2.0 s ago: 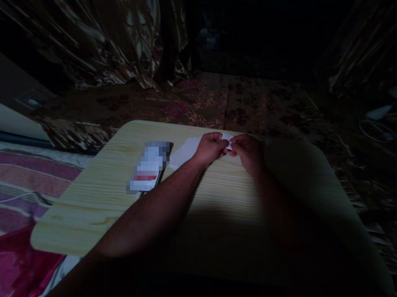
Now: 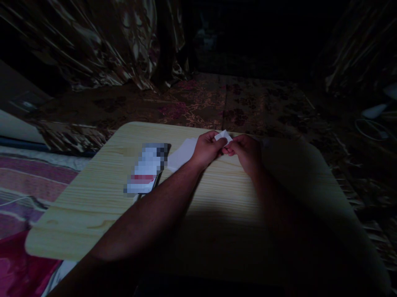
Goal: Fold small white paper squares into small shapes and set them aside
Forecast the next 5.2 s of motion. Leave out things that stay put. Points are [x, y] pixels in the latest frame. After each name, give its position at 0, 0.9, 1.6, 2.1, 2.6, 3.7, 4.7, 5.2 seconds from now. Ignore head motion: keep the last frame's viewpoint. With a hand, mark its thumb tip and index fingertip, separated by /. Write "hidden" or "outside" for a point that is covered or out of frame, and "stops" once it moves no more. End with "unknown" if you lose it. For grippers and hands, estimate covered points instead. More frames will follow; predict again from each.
small folded white paper: [224, 138] [224, 142] [226, 145] [226, 145] [226, 145] [225, 146] [225, 146] [224, 140]

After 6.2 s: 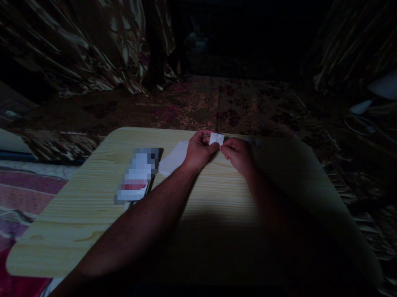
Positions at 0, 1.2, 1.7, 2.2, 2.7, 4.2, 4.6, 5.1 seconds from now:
left hand: [221, 145]/[214, 135] [224, 149]/[216, 137] [225, 150]/[217, 138] [226, 151]/[218, 139] [227, 153]/[219, 140] [227, 153]/[220, 140] [222, 149]/[216, 137] [224, 147]/[219, 140]
right hand: [220, 147]/[223, 150] [222, 145]/[227, 151] [223, 145]/[225, 150] [223, 145]/[224, 149] [224, 147]/[224, 149] [225, 140]/[224, 146] [225, 144]/[227, 147] [224, 143]/[228, 144]

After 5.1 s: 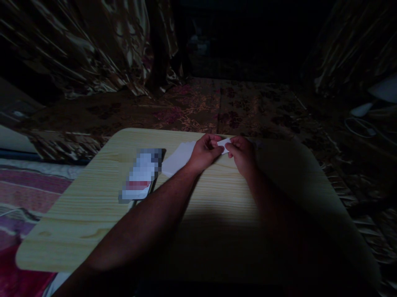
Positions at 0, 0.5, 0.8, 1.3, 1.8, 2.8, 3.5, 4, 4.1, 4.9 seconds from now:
small folded white paper: [224, 145] [221, 145] [218, 146] [218, 150] [219, 151] [224, 152] stops
left hand: [225, 149]/[220, 142] [219, 142]/[216, 143] [216, 143]/[214, 144] [219, 145]/[214, 148] [221, 146]/[216, 149] [225, 148]/[221, 150] stops
right hand: [225, 144]/[229, 145] [223, 146]/[225, 148] [224, 145]/[223, 144] [220, 152]/[220, 146] [221, 148]/[224, 147] [224, 145]/[225, 145] [224, 145]/[228, 142] [224, 145]/[228, 144] stops

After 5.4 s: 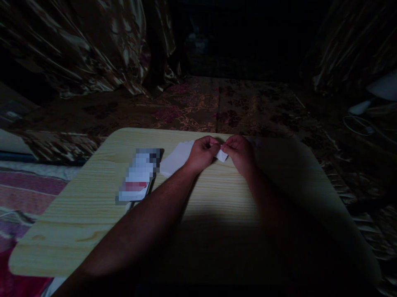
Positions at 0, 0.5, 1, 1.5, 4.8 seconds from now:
left hand: [222, 145]/[218, 147] [220, 140]/[218, 144] [221, 142]/[218, 144] [221, 143]/[219, 145] [216, 138]/[216, 140]

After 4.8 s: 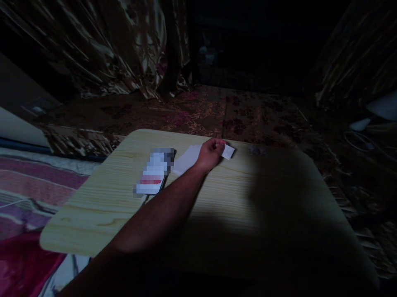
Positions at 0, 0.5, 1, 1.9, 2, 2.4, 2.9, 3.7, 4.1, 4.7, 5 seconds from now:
left hand: [226, 143]/[224, 145] [227, 145]/[227, 146] [234, 152]/[229, 151] [235, 155]/[230, 155] [235, 155]/[230, 152] [232, 156]/[229, 144] [231, 151]/[225, 140] [232, 153]/[227, 155] stops

